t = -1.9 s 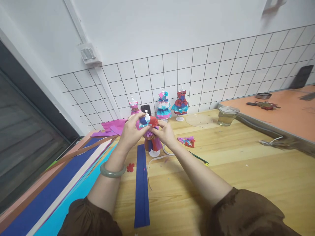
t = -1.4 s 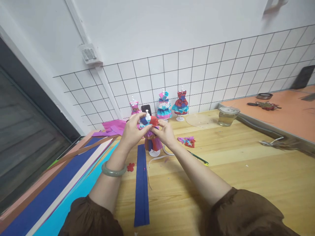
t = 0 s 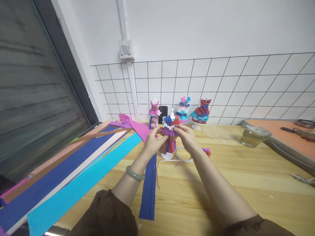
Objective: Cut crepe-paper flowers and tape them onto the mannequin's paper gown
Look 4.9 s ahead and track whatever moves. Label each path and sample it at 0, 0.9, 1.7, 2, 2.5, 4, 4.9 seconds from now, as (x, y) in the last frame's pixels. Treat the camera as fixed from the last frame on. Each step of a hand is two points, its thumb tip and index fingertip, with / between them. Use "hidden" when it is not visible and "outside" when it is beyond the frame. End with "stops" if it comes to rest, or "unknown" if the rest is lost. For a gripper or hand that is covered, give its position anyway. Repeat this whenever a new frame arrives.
left hand: (167, 136)/(164, 128) (166, 136)/(162, 128) (169, 141)/(168, 148) (170, 140)/(171, 144) (170, 140)/(169, 143) (169, 140)/(167, 144) (172, 139)/(170, 145)
right hand: (174, 128)/(171, 126) (174, 131)/(171, 125) (176, 138)/(180, 143) (172, 139)/(175, 144) (175, 137)/(178, 142) (174, 137)/(176, 142) (173, 137)/(175, 142)

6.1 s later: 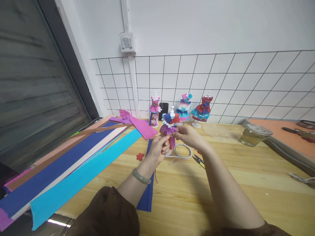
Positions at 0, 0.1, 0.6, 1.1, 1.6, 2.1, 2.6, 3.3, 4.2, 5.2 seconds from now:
left hand: (169, 136)/(167, 141) (170, 137)/(168, 141) (170, 140)/(169, 141) (168, 142)/(166, 141) (164, 136)/(164, 142) (170, 138)/(168, 139) (168, 139)/(167, 138) (160, 134)/(159, 138) (166, 132)/(160, 126) (167, 127)/(163, 122)
right hand: (172, 134)/(174, 137) (172, 134)/(173, 137) (176, 129)/(177, 136) (172, 131)/(174, 136) (171, 129)/(172, 122) (171, 128)/(168, 124) (172, 128)/(169, 126) (171, 128)/(170, 118) (173, 126)/(171, 117) (175, 126)/(174, 114)

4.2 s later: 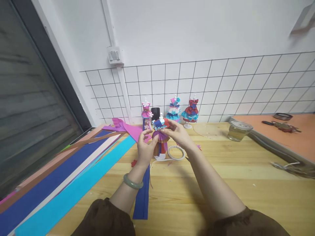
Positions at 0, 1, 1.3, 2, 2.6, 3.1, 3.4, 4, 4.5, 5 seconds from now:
mannequin in purple, red and blue paper gown: (160, 137) (161, 136) (160, 137) (160, 137) (159, 137) (159, 130) stops
left hand: (157, 136)/(151, 131) (158, 132)/(153, 127) (148, 133)/(146, 130) (132, 145)/(133, 142) (131, 146)/(133, 143) (131, 146)/(132, 144) (129, 145)/(130, 143) (130, 146)/(130, 144) (130, 144)/(132, 146) (136, 146)/(139, 153)
right hand: (162, 130)/(160, 122) (164, 130)/(163, 118) (169, 126)/(170, 115) (170, 119)/(172, 116) (156, 115)/(162, 117) (159, 109)/(159, 110) (158, 110)/(158, 112) (159, 109)/(158, 108) (163, 109)/(162, 102) (151, 174)/(153, 178)

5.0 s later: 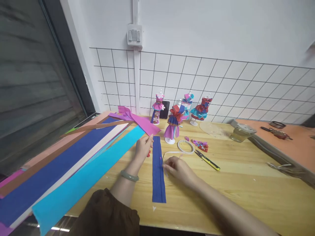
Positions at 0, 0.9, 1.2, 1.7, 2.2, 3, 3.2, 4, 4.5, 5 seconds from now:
white double-sided tape strip: (166, 154) (171, 165) (170, 166) (170, 166) (172, 168) (171, 171) stops
small thread snips: (199, 155) (199, 155) (199, 155) (199, 155) (199, 155) (199, 155) (199, 155) (199, 155) (201, 154) (191, 160)
left hand: (153, 136)/(154, 143) (177, 163)/(178, 165) (178, 163)/(178, 163) (177, 161)/(176, 160) (178, 164)/(177, 162) (178, 163)/(176, 156) (179, 165)/(177, 159) (179, 162)/(178, 162) (178, 160)/(177, 155) (179, 160)/(178, 154)
right hand: (167, 164)/(168, 167) (168, 170)/(169, 174) (166, 174)/(168, 179) (171, 173)/(175, 180) (179, 161)/(176, 161) (178, 159)/(176, 162) (179, 158)/(178, 161) (182, 155)/(180, 152) (206, 160)/(204, 161) (195, 160)/(194, 167)

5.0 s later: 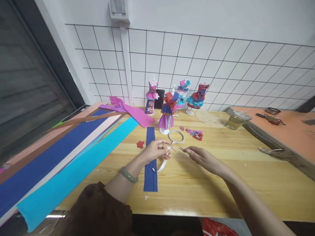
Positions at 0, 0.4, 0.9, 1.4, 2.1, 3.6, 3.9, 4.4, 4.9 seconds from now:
white double-sided tape strip: (165, 162) (164, 164) (163, 165) (164, 165) (164, 165) (155, 156) (160, 151) (185, 146) (197, 146)
small thread snips: (184, 150) (175, 150) (173, 149) (174, 151) (191, 155) hidden (194, 155) stops
left hand: (172, 151)/(171, 145) (173, 153)/(174, 147) (174, 155)/(174, 148) (173, 155)/(174, 146) (172, 156)/(170, 140) (167, 146)/(168, 141) (165, 142)/(165, 138) (162, 112)/(158, 107) (174, 88)/(174, 84)
right hand: (188, 150)/(187, 157) (178, 150)/(177, 153) (176, 149)/(176, 153) (177, 151)/(175, 148) (192, 158)/(191, 154) (169, 140)/(166, 141) (169, 142)/(166, 144) (176, 136)/(172, 135) (182, 133)/(177, 133)

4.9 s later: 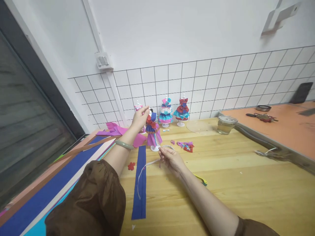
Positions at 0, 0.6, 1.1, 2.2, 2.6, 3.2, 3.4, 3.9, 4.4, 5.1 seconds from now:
mannequin in purple, red and blue paper gown: (154, 130) (154, 133) (157, 138) (167, 144) (167, 144) (167, 143) (167, 143) (164, 143) (162, 144) (160, 144)
white double-sided tape strip: (147, 165) (147, 165) (152, 179) stops
left hand: (150, 110)/(150, 107) (154, 109)/(153, 110) (161, 112)/(159, 113) (178, 117)/(176, 119) (179, 117)/(178, 119) (177, 118)/(177, 115) (175, 117)/(178, 118) (153, 128)/(150, 121) (159, 135)/(159, 135) (155, 134)/(155, 133)
right hand: (161, 149)/(159, 150) (164, 147)/(162, 148) (172, 142)/(171, 144) (175, 140)/(174, 140) (175, 140)/(174, 141) (175, 139)/(174, 141) (175, 138)/(174, 138) (171, 138)/(170, 138) (164, 136)/(164, 136) (160, 135)/(159, 135)

